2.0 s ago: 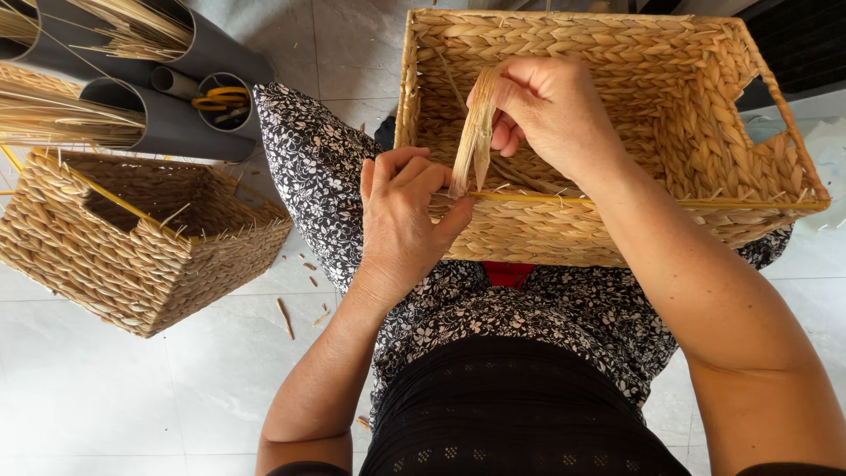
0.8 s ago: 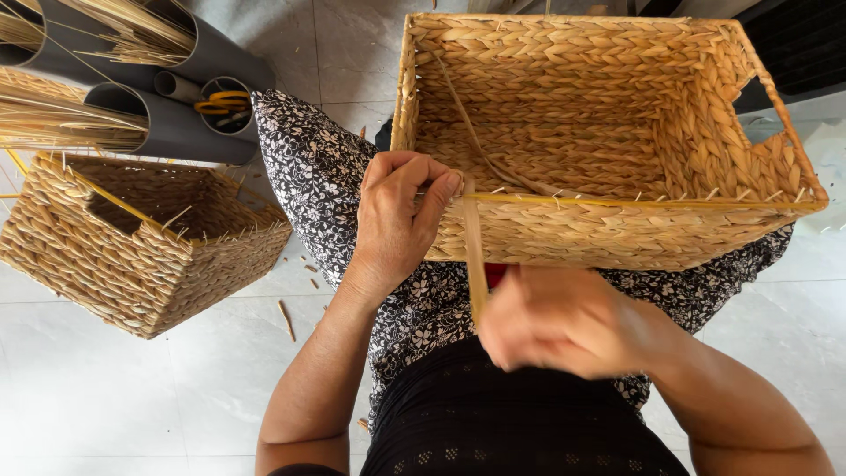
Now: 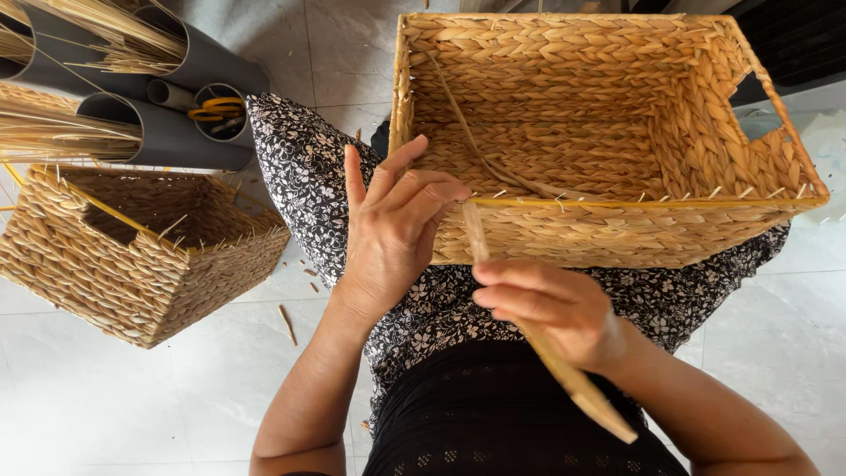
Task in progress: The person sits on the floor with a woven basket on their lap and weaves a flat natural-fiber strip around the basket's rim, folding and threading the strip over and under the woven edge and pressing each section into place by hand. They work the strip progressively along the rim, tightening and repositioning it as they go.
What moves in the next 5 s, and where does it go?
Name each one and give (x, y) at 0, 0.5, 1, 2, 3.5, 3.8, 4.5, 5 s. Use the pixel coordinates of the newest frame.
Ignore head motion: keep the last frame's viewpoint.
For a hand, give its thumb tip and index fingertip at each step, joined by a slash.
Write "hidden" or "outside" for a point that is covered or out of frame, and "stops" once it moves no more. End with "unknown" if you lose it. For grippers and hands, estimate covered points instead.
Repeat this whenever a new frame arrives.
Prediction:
flat fiber weaving strip: (535, 333) (486, 69) (488, 96) (472, 152) (487, 71) (492, 101) (491, 131) (490, 158)
left hand: (443, 202)/(459, 193) (465, 197)/(457, 190) (463, 208)/(453, 193) (463, 192)/(451, 189) (473, 187)/(479, 180) (471, 186)/(480, 184) (478, 206)/(466, 181) (466, 190)/(463, 187)
right hand: (492, 309)/(488, 296) (493, 66)/(493, 23) (493, 78)/(485, 85) (491, 193)/(497, 155) (489, 91)/(506, 24) (503, 77)/(500, 75) (498, 118)/(485, 119) (517, 172)/(517, 144)

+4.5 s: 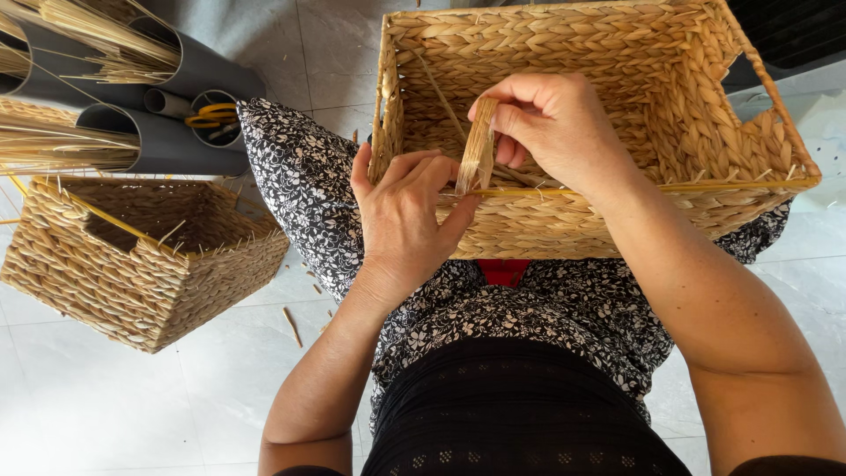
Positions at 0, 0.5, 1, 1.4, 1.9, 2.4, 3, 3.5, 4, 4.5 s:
flat fiber weaving strip: (481, 126) (480, 153) (495, 251) (544, 238) (521, 270) (496, 101) (479, 147) (484, 145) (484, 165) (484, 174)
left hand: (471, 201)/(457, 177) (457, 186)/(454, 182) (458, 177)/(454, 185) (460, 182)/(455, 181) (454, 196)/(473, 190) (476, 199)/(465, 186) (475, 201)/(458, 180) (472, 196)/(462, 184) (472, 195)/(466, 184) (475, 182)/(462, 181)
right hand: (488, 112)/(474, 114) (508, 166)/(506, 137) (506, 300)/(504, 283) (521, 243)/(516, 227) (488, 260)/(478, 240) (513, 58)/(503, 47) (483, 135)/(472, 130) (488, 139)/(482, 135) (486, 177)/(487, 168) (479, 231)/(482, 221)

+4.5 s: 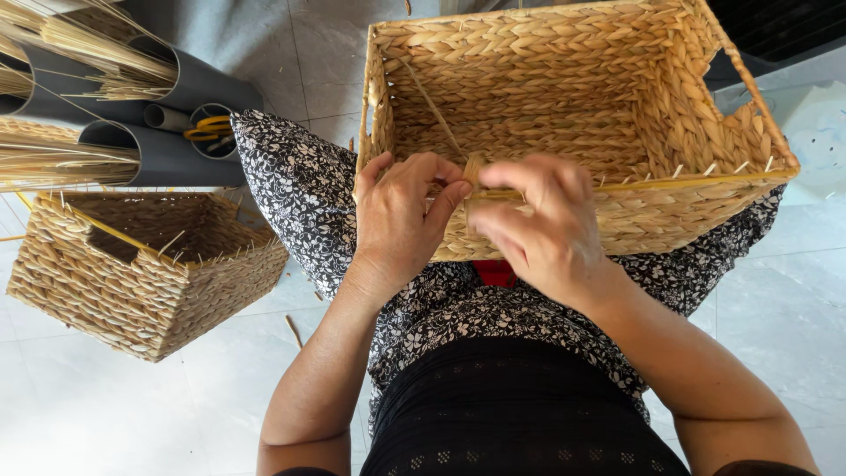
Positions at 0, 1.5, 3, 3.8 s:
flat fiber weaving strip: (473, 175) (478, 94) (480, 157) (513, 222)
left hand: (465, 184)/(453, 183) (481, 178)/(475, 180) (466, 177)/(461, 184) (472, 177)/(467, 181)
right hand: (470, 231)/(471, 221) (482, 84)/(463, 76) (508, 194)/(509, 164) (508, 230)/(500, 224)

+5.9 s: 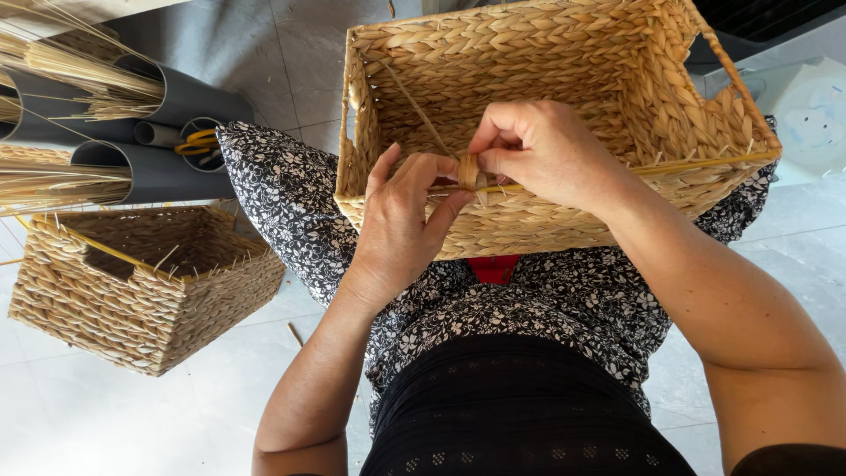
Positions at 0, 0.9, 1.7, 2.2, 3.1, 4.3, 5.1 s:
flat fiber weaving strip: (469, 169) (519, 217) (473, 139) (479, 159) (479, 166) (505, 210) (481, 163)
left hand: (469, 196)/(455, 175) (471, 194)/(476, 185) (481, 187)/(470, 184) (477, 194)/(465, 176) (476, 190)/(463, 179) (473, 196)/(490, 180) (494, 183)/(471, 178)
right hand: (481, 159)/(481, 154) (541, 239)/(555, 240) (490, 154)/(474, 137) (486, 150)/(476, 138) (485, 158)/(481, 156) (526, 236)/(539, 233) (496, 153)/(470, 139)

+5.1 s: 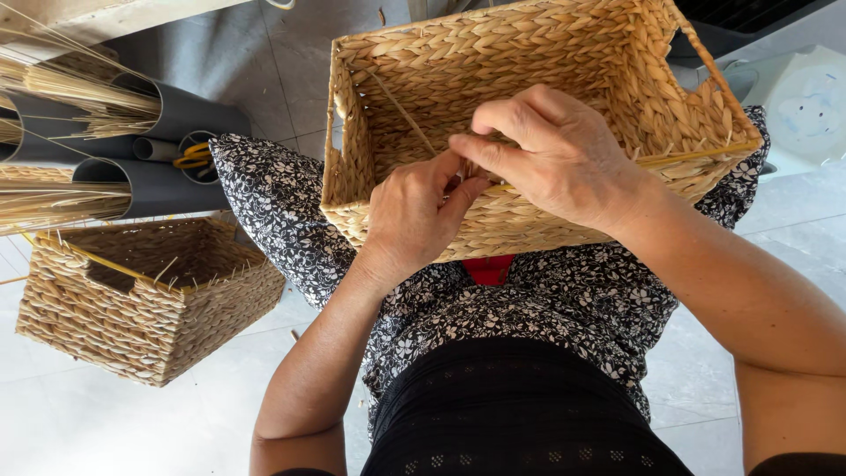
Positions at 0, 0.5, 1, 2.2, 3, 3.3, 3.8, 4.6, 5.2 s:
rectangular woven basket: (531, 127) (530, 130) (528, 129) (526, 124) (527, 130) (530, 123) (521, 130) (515, 109) (524, 98)
flat fiber weaving strip: (469, 165) (474, 170) (475, 181) (498, 206) (503, 160) (515, 152) (511, 170) (503, 205) (493, 213)
long tapered fiber strip: (430, 148) (430, 148) (430, 148) (430, 148) (430, 148) (430, 148) (430, 148) (430, 148) (475, 169)
left hand: (483, 184)/(461, 180) (483, 193)/(464, 183) (482, 202)/(463, 184) (484, 201)/(480, 186) (343, 230)/(338, 221) (478, 194)/(457, 160) (481, 183)/(470, 178) (430, 213)/(454, 189) (448, 207)/(459, 195)
right hand: (482, 155)/(456, 142) (490, 167)/(478, 155) (491, 180)/(490, 170) (503, 220)/(517, 217) (507, 129)/(517, 128) (519, 117)/(528, 115) (520, 141)/(528, 139) (510, 213)/(517, 209) (487, 225)/(496, 217)

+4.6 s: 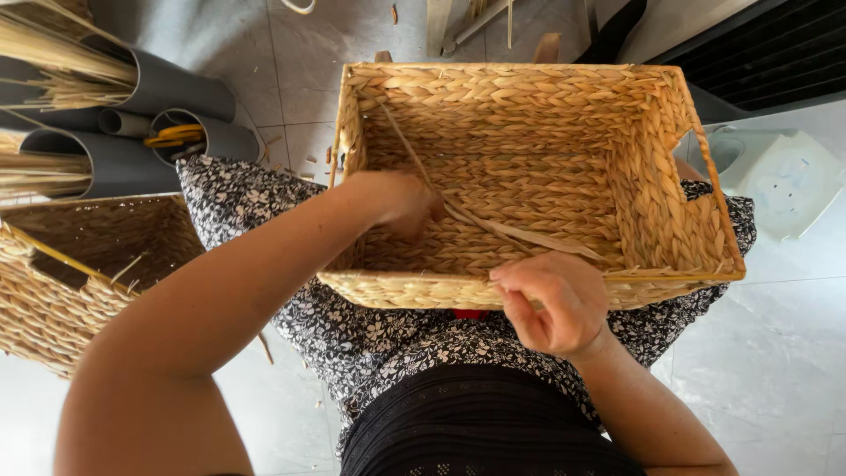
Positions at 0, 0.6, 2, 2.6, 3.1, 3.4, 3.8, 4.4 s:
rectangular woven basket: (526, 185) (538, 180) (529, 198) (523, 210) stops
flat fiber weaving strip: (500, 282) (488, 291) (486, 262) (491, 276) (495, 290) stops
long tapered fiber strip: (465, 217) (459, 217) (474, 134) (518, 233) (656, 272) (653, 309) (558, 371) (555, 340)
left hand: (417, 240)/(444, 216) (435, 231)/(447, 219) (437, 196)/(434, 181) (490, 279)/(490, 260) (455, 300)/(462, 283) (439, 316)/(458, 302) (473, 353)/(501, 347) (479, 341)/(491, 334)
right hand: (501, 276)/(510, 275) (477, 285)/(489, 284) (483, 230)/(494, 229) (511, 255)/(499, 237) (714, 266)/(687, 264) (719, 301)/(674, 295) (574, 357)/(555, 340) (522, 324)/(514, 318)

